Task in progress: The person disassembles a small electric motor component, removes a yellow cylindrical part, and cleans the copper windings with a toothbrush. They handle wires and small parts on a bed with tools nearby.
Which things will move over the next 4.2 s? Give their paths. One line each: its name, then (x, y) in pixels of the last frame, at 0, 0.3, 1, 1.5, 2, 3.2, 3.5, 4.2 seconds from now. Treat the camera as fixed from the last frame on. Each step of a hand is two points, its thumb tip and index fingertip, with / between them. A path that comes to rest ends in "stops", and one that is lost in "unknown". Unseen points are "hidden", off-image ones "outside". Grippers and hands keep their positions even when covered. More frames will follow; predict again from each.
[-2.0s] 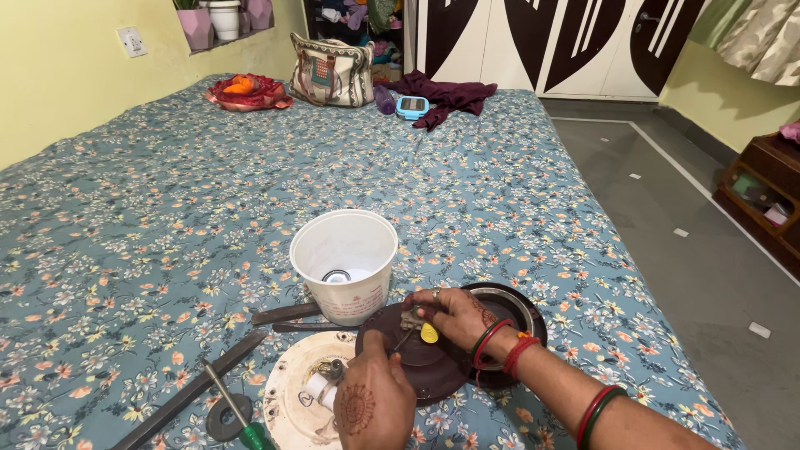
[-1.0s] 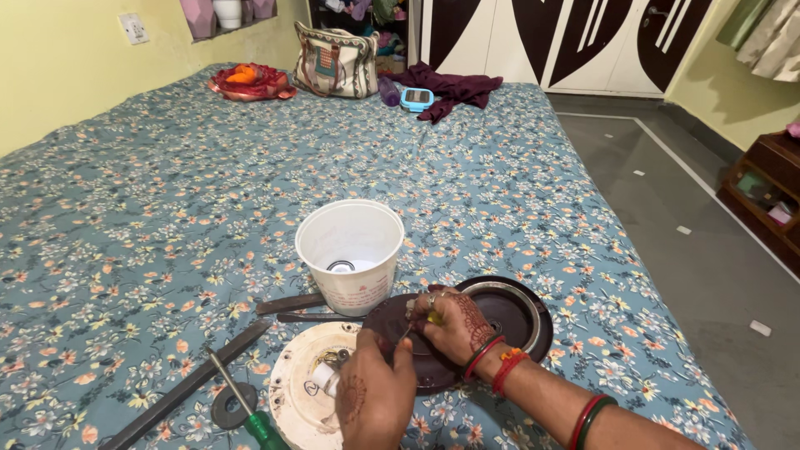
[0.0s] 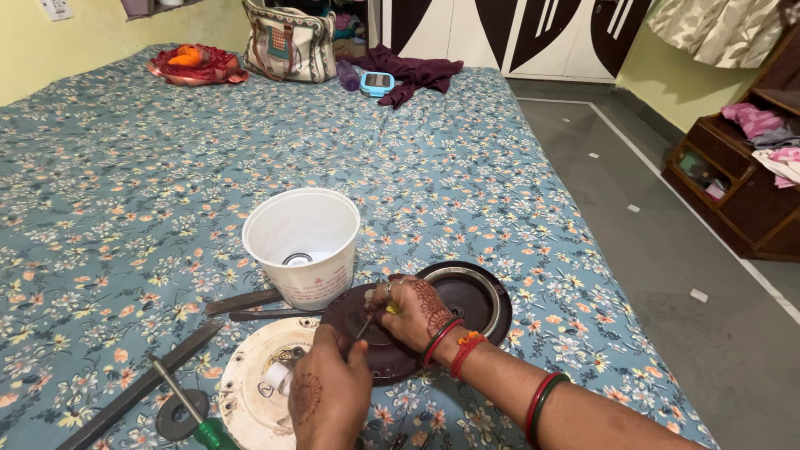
small black-handled screwdriver: (360, 334) (361, 338) (319, 351) (339, 351) (352, 359) (362, 352) (364, 354) (357, 350)
maroon fan motor with yellow capacitor: (374, 333) (369, 334) (349, 353) (367, 375) (370, 379) stops
left hand: (362, 344)/(341, 351) (354, 336)/(363, 372) (334, 355)/(331, 356) (354, 351)/(346, 346) (364, 358)/(354, 353) (382, 360)/(371, 367) (386, 355)/(367, 368) (375, 359)/(359, 363)
right hand: (375, 316)/(372, 307) (366, 318)/(366, 311) (363, 323)/(353, 312) (366, 334)/(366, 326) (383, 343)/(373, 332) (396, 353)/(387, 338) stops

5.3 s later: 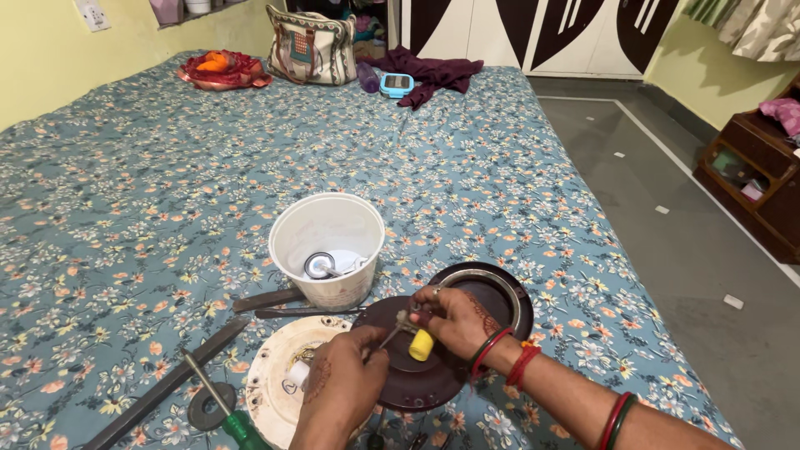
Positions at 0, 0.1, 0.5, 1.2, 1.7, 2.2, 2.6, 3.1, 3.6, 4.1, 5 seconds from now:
left hand: (381, 352)/(377, 333) (380, 353)/(379, 339) (376, 355)/(380, 341) (376, 354)/(381, 340) (375, 352)/(379, 342) (376, 350)/(380, 343) (373, 350)/(380, 344) (379, 358)/(367, 353) (380, 349)/(379, 362) (381, 342)/(379, 357) (361, 345)/(365, 370)
right hand: (414, 319)/(409, 308) (417, 317)/(408, 307) (417, 317)/(408, 309) (414, 316)/(409, 310) (416, 316)/(409, 310) (416, 315)/(409, 309) (414, 315)/(408, 310) (415, 318)/(409, 312) (409, 333)/(401, 321) (417, 332)/(412, 328) (421, 330)/(414, 327)

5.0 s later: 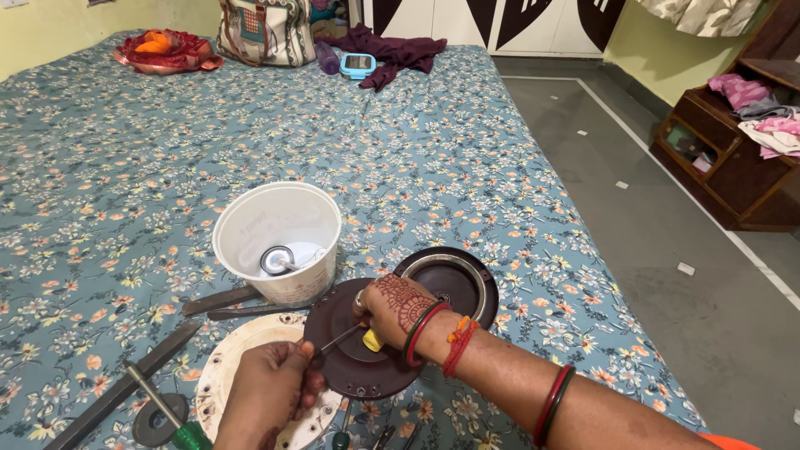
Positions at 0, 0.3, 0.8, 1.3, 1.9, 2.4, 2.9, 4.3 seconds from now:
small black-handled screwdriver: (325, 347) (321, 354) (314, 348) (314, 347) (310, 346) (312, 345) (311, 342) (309, 339)
left hand: (309, 344)/(315, 369) (304, 341)/(309, 365) (297, 344)/(305, 366) (307, 348)/(295, 360) (291, 332)/(296, 355) (298, 329)/(306, 361) (300, 341)/(301, 342) (303, 343)/(304, 334)

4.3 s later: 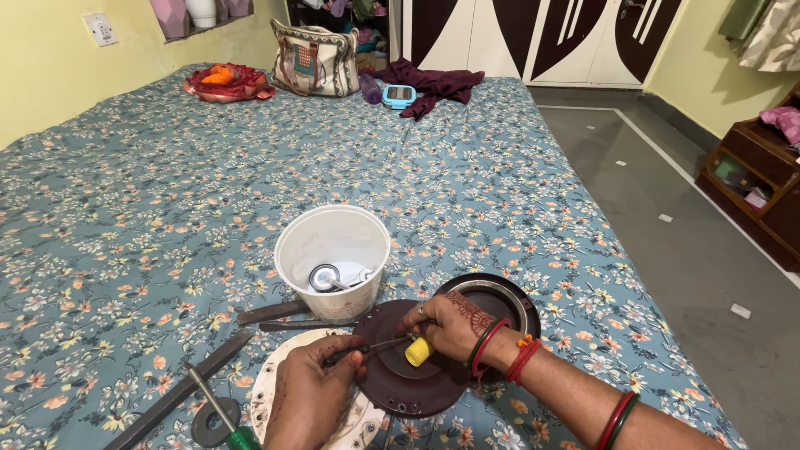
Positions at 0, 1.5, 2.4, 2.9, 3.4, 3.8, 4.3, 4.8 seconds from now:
small black-handled screwdriver: (364, 350) (363, 360) hidden hidden hidden outside stops
maroon fan motor with yellow capacitor: (411, 357) (415, 355) (421, 350) (424, 355) (429, 360) (430, 362) (418, 335) (422, 343)
left hand: (360, 353)/(360, 344) (343, 344)/(343, 383) (358, 414)/(331, 404) (420, 341)/(418, 341) (430, 350)/(422, 361) (432, 343)/(426, 363) (418, 336)/(409, 341) (422, 338)/(412, 343)
right hand: (426, 330)/(407, 335) (427, 342)/(422, 335) (433, 337)/(414, 316) (433, 335)/(432, 324) (446, 344)/(434, 330) (440, 343)/(438, 337) (425, 321)/(416, 306) (425, 324)/(421, 314)

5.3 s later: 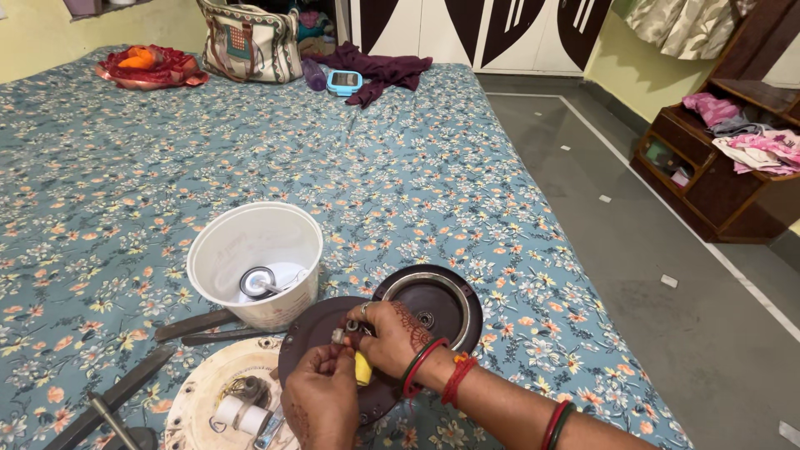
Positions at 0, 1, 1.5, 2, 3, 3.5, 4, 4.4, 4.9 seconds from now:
maroon fan motor with yellow capacitor: (344, 360) (345, 359) (351, 362) (350, 365) (356, 370) stops
left hand: (349, 350)/(343, 354) (349, 350)/(343, 355) (353, 345)/(345, 356) (354, 345)/(352, 355) (358, 350)/(357, 372) (362, 354)/(355, 358) (361, 350)/(358, 362) (363, 354)/(360, 371) (359, 351)/(361, 370)
right hand: (344, 339)/(344, 329) (354, 338)/(363, 323) (350, 345)/(362, 332) (363, 348)/(362, 336) (362, 349)/(357, 345) (359, 347)/(369, 339) (362, 347)/(363, 345) stops

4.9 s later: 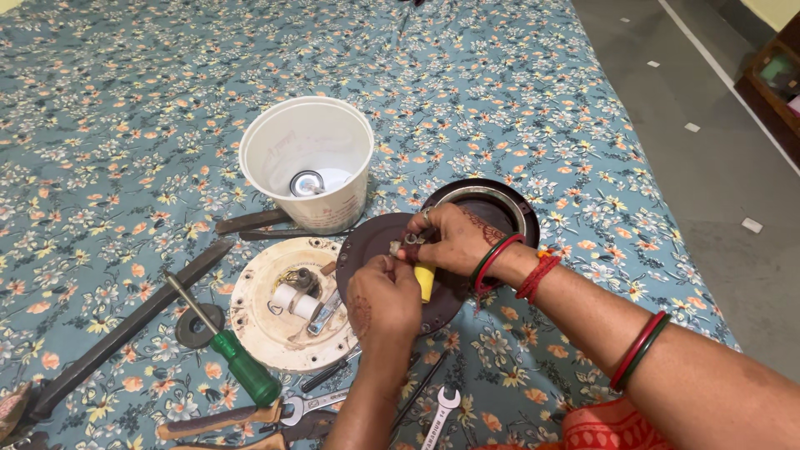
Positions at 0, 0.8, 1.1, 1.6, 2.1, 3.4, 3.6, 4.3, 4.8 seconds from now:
left hand: (403, 256)/(404, 274) (403, 262)/(397, 274) (401, 259)/(395, 273) (402, 260)/(396, 275) (403, 261)/(394, 274) (402, 255)/(405, 274) (405, 256)/(404, 277) (403, 353)/(395, 356) (398, 387)/(402, 374)
right hand: (402, 255)/(404, 253) (398, 257)/(405, 253) (396, 259)/(408, 243) (398, 259)/(408, 247) (401, 260)/(408, 244) (401, 259)/(403, 246) (408, 259)/(407, 247) (404, 271)/(400, 246) (406, 262)/(397, 241)

